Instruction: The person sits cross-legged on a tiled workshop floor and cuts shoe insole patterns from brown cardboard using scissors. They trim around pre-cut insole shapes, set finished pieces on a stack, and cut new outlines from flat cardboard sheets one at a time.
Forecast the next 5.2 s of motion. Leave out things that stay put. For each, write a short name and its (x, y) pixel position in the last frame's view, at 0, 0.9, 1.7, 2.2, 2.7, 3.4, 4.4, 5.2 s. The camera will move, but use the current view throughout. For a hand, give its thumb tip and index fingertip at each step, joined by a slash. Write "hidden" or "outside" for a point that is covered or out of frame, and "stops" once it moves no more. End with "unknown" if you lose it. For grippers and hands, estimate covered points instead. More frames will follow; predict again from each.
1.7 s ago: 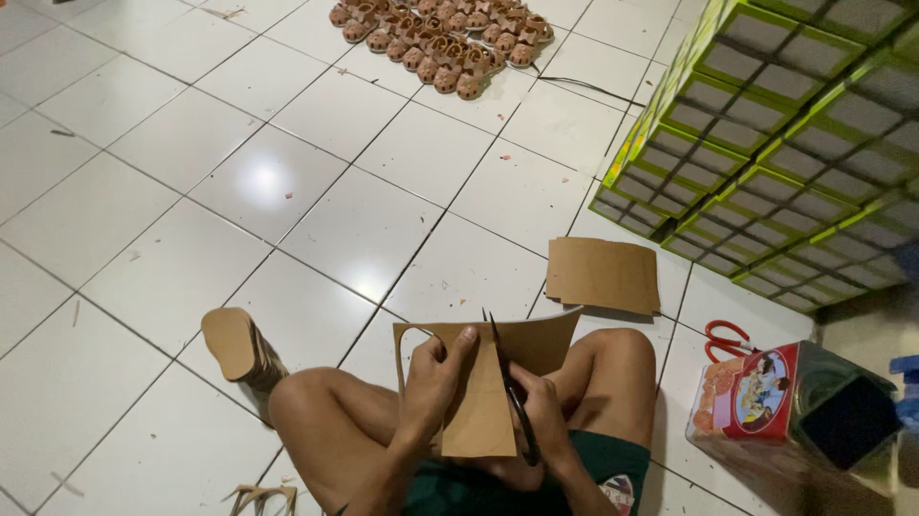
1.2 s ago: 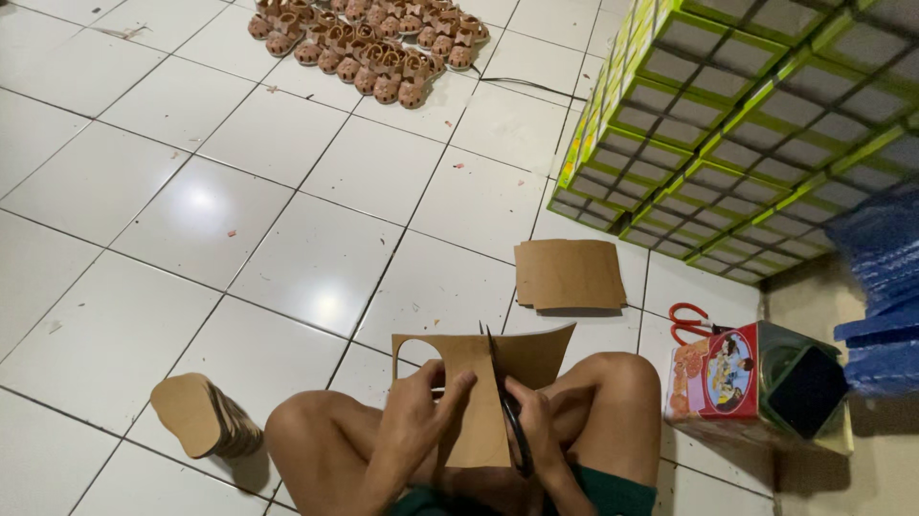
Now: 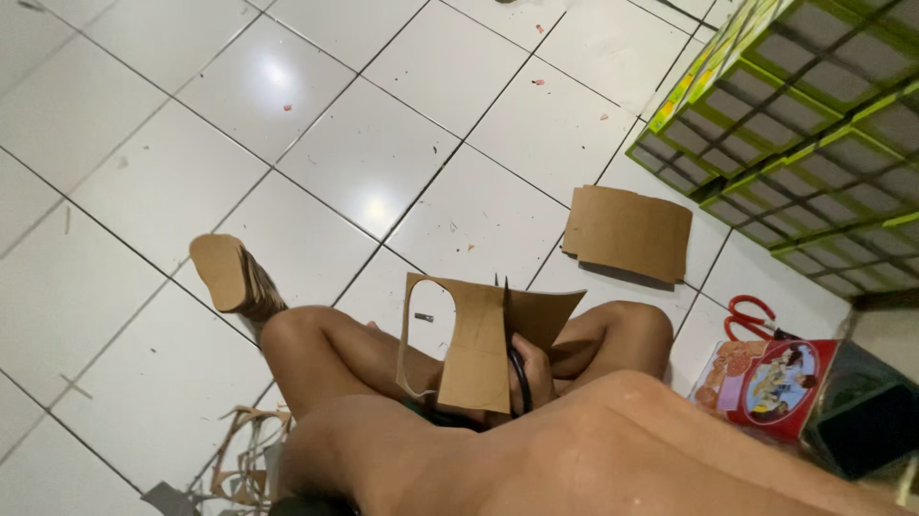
brown cardboard sheet with insole cutout: (481, 337) (491, 323) (488, 334) (480, 333) (476, 330) (468, 289) (443, 304) (443, 306)
black scissors: (513, 351) (517, 337) (522, 343) (523, 343) (525, 341) (522, 322) (501, 320) (516, 331)
left hand: (562, 282)/(778, 415) (488, 318)/(492, 285) (489, 330)/(497, 292) (483, 330)/(497, 292) (485, 326)/(504, 295) (489, 390)/(476, 320) (470, 303)/(439, 278) (474, 304)/(454, 271)
right hand: (506, 337)/(512, 340) (498, 331)/(501, 319) (508, 342)/(500, 328) (509, 347)/(510, 353) (510, 348)/(509, 348) (503, 319)/(505, 334) (486, 321)/(495, 337) (495, 329)/(496, 337)

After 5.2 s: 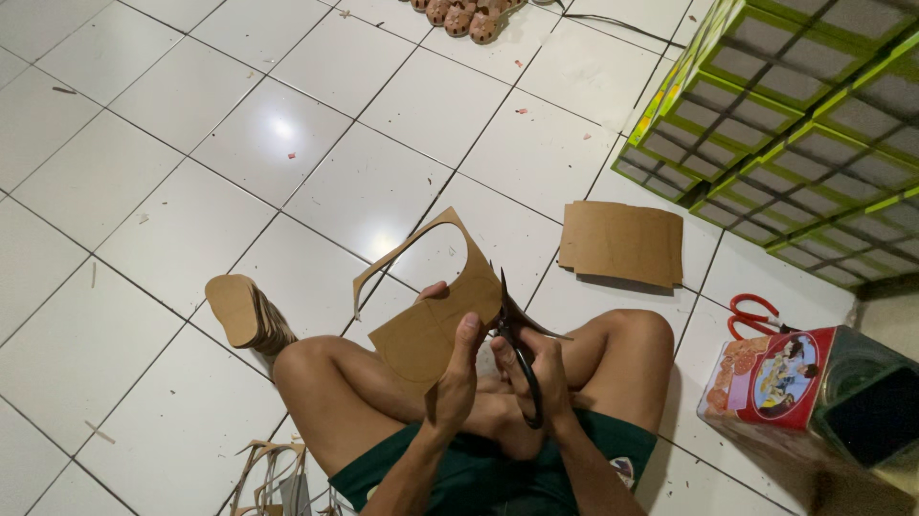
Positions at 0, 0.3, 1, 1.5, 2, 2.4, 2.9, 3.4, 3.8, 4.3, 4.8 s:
brown cardboard sheet with insole cutout: (442, 321) (440, 318) (441, 314) (440, 313) (439, 301) (440, 308) (437, 304) (436, 295) (437, 283) (441, 281) (449, 271)
left hand: (471, 317)/(450, 287) (473, 320)/(454, 284) (476, 314)/(483, 300) (472, 319)/(477, 301) (466, 309)/(469, 294) (475, 315)/(484, 317) (468, 318)/(476, 316) (466, 316)/(468, 314) (460, 308)/(457, 298) (462, 311)/(459, 303) (466, 308)/(462, 296)

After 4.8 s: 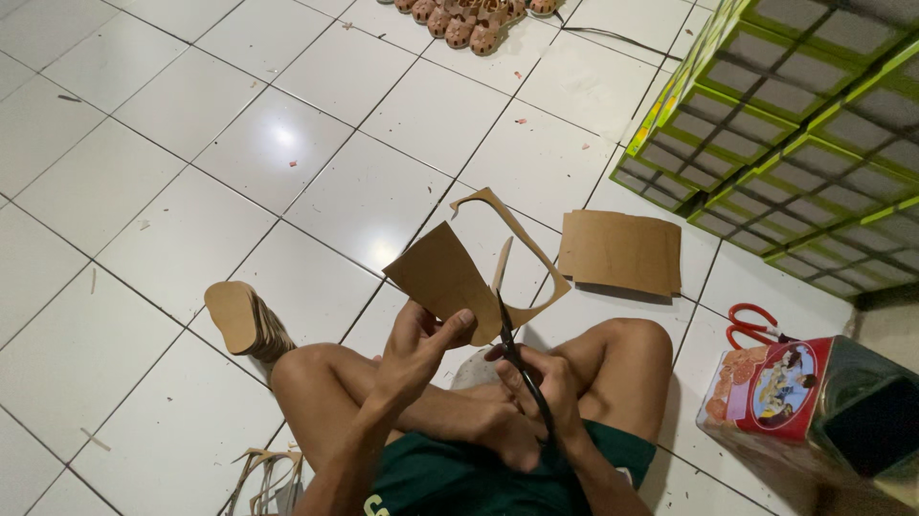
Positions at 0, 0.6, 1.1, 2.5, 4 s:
brown cardboard sheet with insole cutout: (448, 280) (448, 284) (450, 297) (464, 306) (473, 316)
black scissors: (515, 358) (514, 363) (513, 374) (517, 378) (519, 382)
right hand: (499, 363)/(491, 363) (498, 371)/(499, 374) (493, 378)/(496, 382) (494, 377)/(492, 358) (506, 384)/(495, 362)

